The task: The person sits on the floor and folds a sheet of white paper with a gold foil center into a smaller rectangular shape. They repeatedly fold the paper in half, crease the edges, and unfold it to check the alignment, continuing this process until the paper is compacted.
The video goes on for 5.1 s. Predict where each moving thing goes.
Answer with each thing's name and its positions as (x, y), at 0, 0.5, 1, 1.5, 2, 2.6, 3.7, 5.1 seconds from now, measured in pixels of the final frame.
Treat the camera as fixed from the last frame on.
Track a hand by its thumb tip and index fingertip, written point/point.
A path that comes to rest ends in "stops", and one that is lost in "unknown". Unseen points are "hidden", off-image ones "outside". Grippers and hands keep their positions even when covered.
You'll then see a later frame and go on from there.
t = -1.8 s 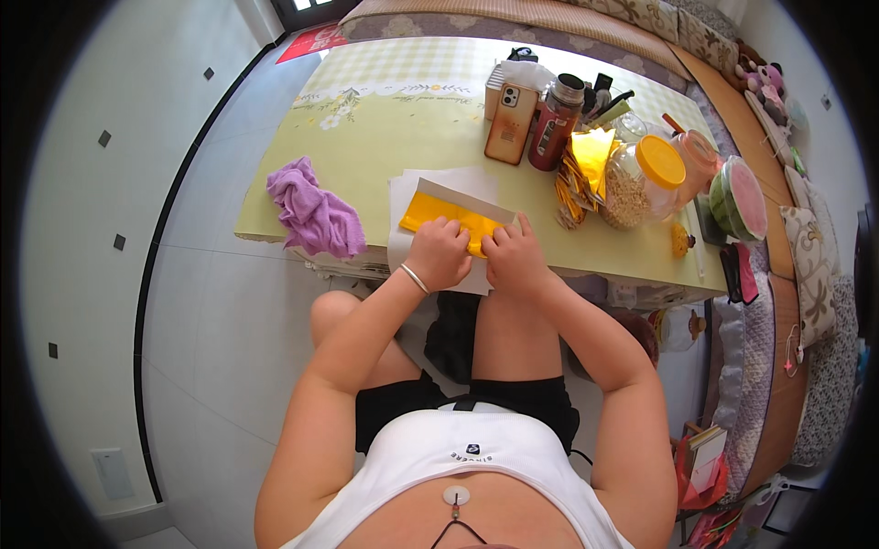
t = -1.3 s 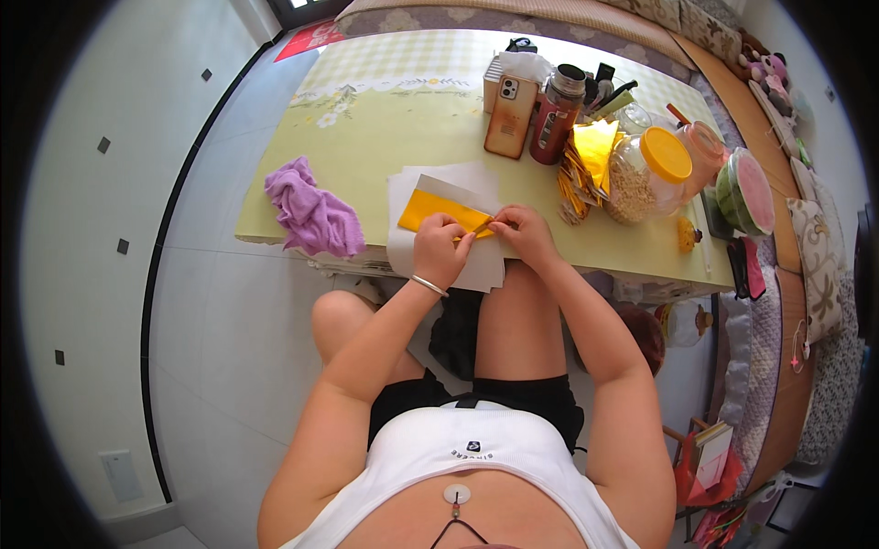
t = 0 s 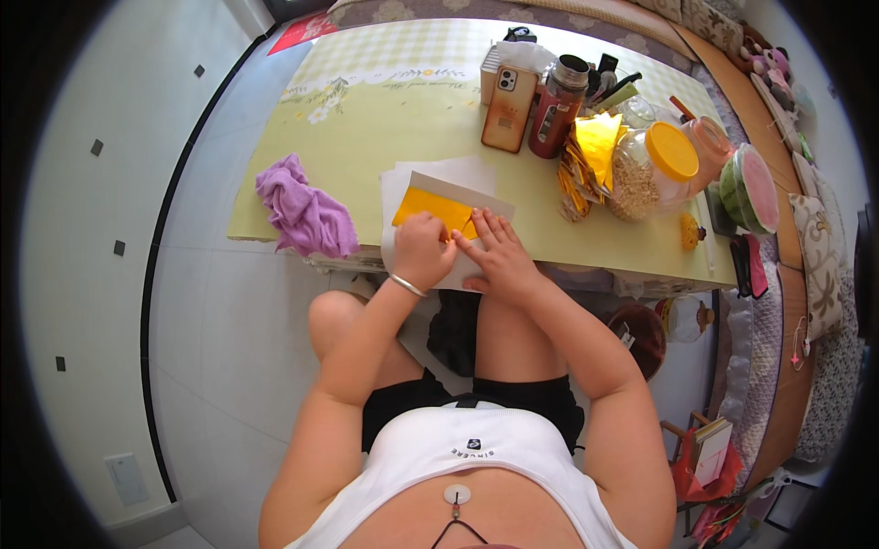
gold foil paper sheet: (450, 210) (442, 220) (439, 221) (444, 224) (446, 224) (450, 225) (459, 231) (455, 199)
left hand: (449, 240)/(441, 238) (421, 257)/(426, 237) (423, 244)/(422, 237) (415, 236)/(412, 233) (421, 231)/(414, 237) (425, 263)/(420, 238) (428, 257)/(425, 233) (414, 209)/(416, 212)
right hand: (468, 282)/(456, 231) (480, 243)/(474, 219) (470, 251)/(465, 219) (450, 245)/(465, 245) (452, 239)/(462, 237) (450, 240)/(445, 219) (497, 230)/(489, 196) (502, 197)/(501, 191)

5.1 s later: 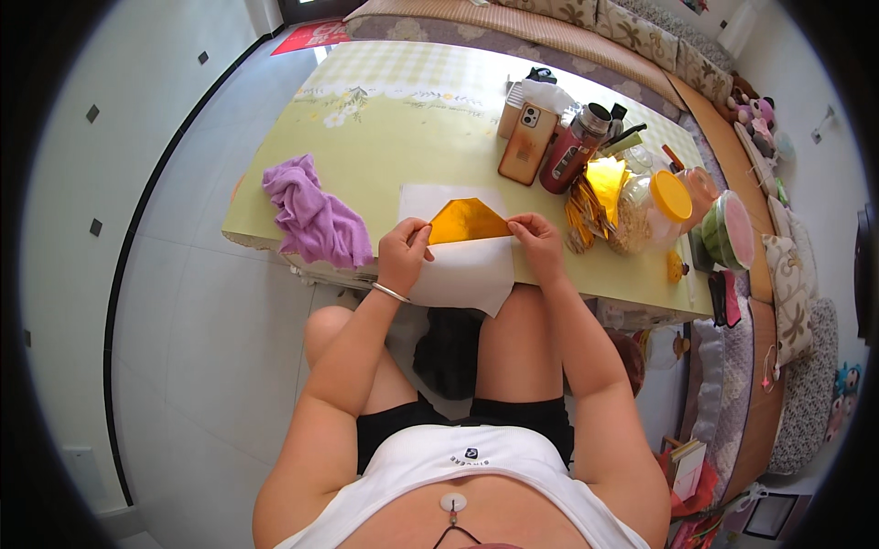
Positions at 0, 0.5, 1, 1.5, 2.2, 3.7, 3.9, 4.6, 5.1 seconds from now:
gold foil paper sheet: (468, 222) (460, 208) (463, 209) (454, 210) (469, 227) (604, 179) stops
gold foil paper sheet: hidden hidden hidden hidden hidden (504, 250) (504, 250) (455, 228) (446, 220)
left hand: (429, 228)/(430, 231) (418, 221)/(420, 218) (412, 219)/(412, 216) (407, 217)/(408, 211) (419, 233)/(421, 229) (571, 199)/(560, 210) (476, 218)/(467, 214) (444, 238)/(433, 203) (421, 268)/(425, 229)
right hand: (511, 225)/(509, 220) (506, 216)/(505, 213) (512, 228)/(513, 217) (504, 233)/(502, 222) (513, 249)/(508, 242) (523, 287)/(518, 281) (515, 292)/(514, 277) (483, 288)/(482, 241) (487, 272)/(482, 251)

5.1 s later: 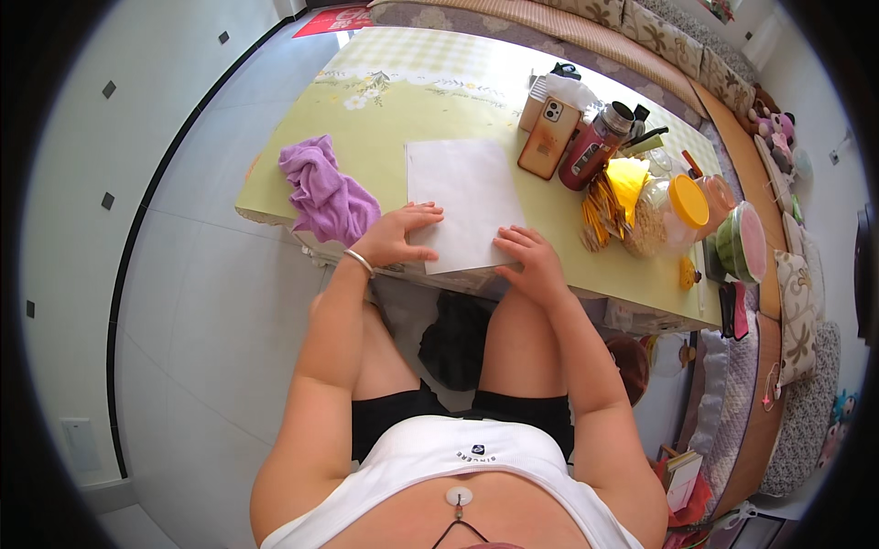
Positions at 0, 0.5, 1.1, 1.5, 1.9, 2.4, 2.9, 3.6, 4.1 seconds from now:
gold foil paper sheet: (466, 207) (467, 224) (466, 189) (462, 181) (467, 183) (470, 185) stops
left hand: (436, 255)/(442, 216) (434, 227)/(434, 223) (423, 201)/(413, 209) (423, 202)/(410, 210) (422, 201)/(410, 209) (423, 203)/(411, 211) (424, 202)/(411, 210) (415, 207)/(407, 215) (424, 197)/(426, 183)
right hand: (501, 264)/(498, 242) (507, 241)/(507, 222) (496, 193)/(509, 202) (507, 195)/(514, 204) (510, 201)/(515, 206) stops

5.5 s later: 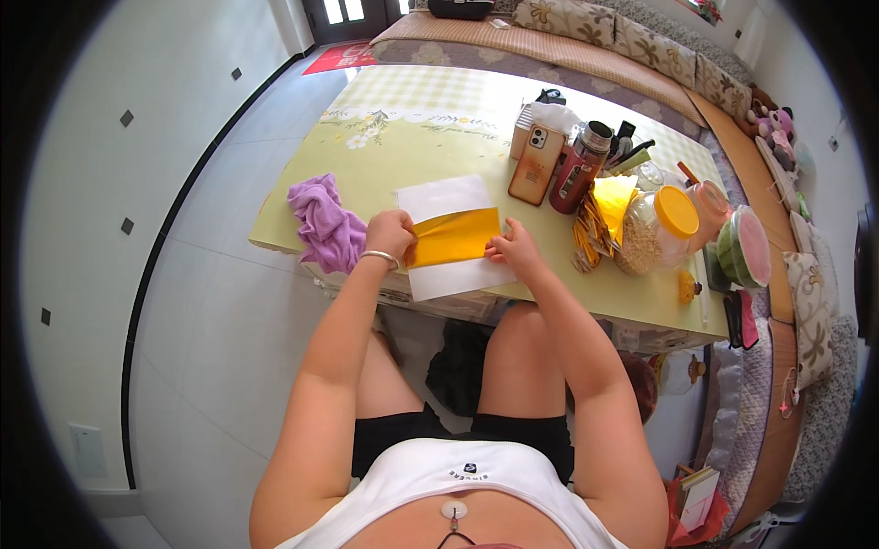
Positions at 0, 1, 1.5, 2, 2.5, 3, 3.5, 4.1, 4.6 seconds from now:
gold foil paper sheet: (453, 237) (469, 267) (474, 256) (477, 259) (479, 260) (471, 261) (479, 258) (470, 259) (470, 241)
left hand: (414, 241)/(406, 226) (438, 280)/(424, 275) (441, 271)/(429, 262) (439, 261)/(427, 263) (450, 264)/(470, 251) (414, 283)/(428, 254) (473, 268)/(467, 267) (446, 245)/(459, 247) (453, 292)/(457, 268)
right hand: (492, 236)/(503, 217) (512, 249)/(515, 256) (519, 246)/(521, 254) (522, 253)/(527, 258) (515, 252)/(520, 239) (507, 280)/(515, 248) (507, 263)/(505, 259) (518, 275)/(511, 265) (493, 289)/(495, 286)

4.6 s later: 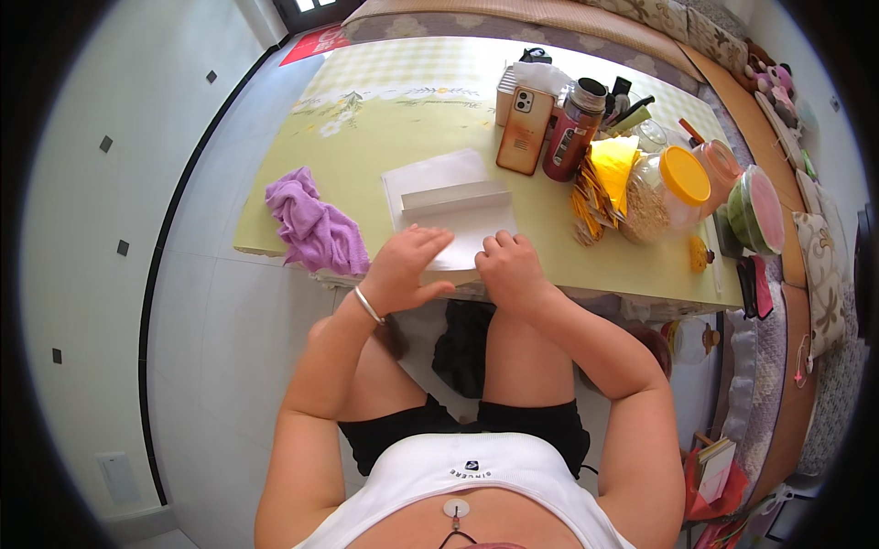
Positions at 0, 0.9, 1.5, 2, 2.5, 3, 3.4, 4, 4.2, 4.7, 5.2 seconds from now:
gold foil paper sheet: (459, 222) (462, 226) (459, 226) (456, 225) (455, 228) (445, 227) (441, 229) (441, 229) (442, 228) (443, 228) (447, 241)
left hand: (444, 281)/(446, 254) (422, 227)/(413, 224) (484, 273)/(467, 224) (486, 286)/(481, 230) (439, 265)/(406, 215) (464, 247)/(458, 245) (461, 247)/(453, 249) (463, 246)/(453, 255) (461, 246)/(454, 254) (454, 258)/(446, 257) (419, 271)/(427, 253)
right hand: (489, 272)/(490, 268) (493, 212)/(509, 215) (492, 211)/(508, 214) (493, 216)/(502, 193) (497, 254)/(492, 230) (485, 240)/(489, 238) (477, 229)/(489, 228) (482, 230)/(490, 213) (478, 264)/(469, 237) (464, 292)/(458, 241) (489, 266)/(478, 254)

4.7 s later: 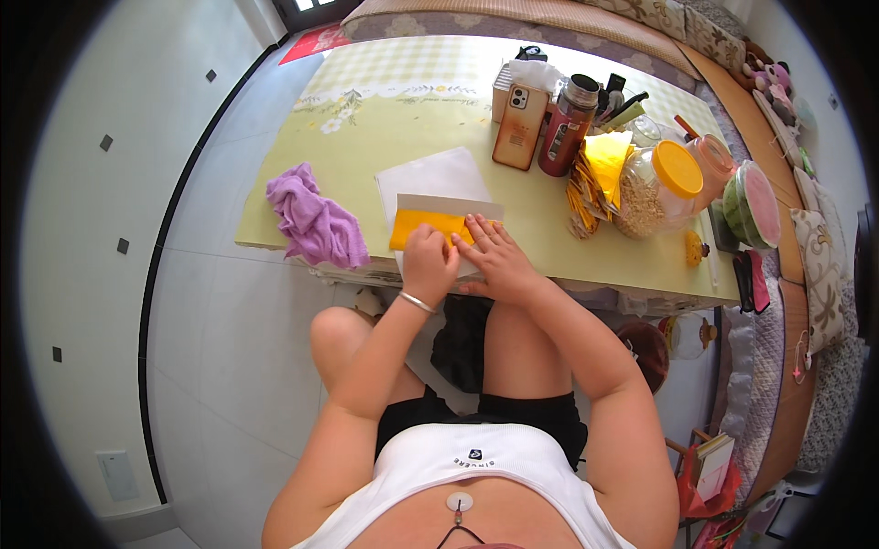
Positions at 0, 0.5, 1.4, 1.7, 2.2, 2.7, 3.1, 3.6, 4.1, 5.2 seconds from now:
gold foil paper sheet: (442, 222) (446, 235) (447, 231) (448, 230) (452, 231) (457, 241) (457, 239) (458, 232) (441, 195) (453, 201)
left hand: (452, 251)/(445, 250) (418, 264)/(426, 246) (418, 234)/(408, 238) (418, 233)/(409, 235) (430, 243)/(422, 242) (438, 235)/(439, 216) (421, 259)/(421, 239) (423, 246)/(423, 238) (399, 218)/(400, 213) (408, 232)/(409, 229)
right hand: (463, 285)/(456, 235) (487, 259)/(476, 248) (450, 250)/(460, 253) (452, 250)/(447, 230) (458, 249)/(449, 225) (473, 226)/(449, 203) (491, 238)/(483, 207) (495, 226)/(488, 208) (489, 197)/(492, 191) (517, 222)/(505, 218)

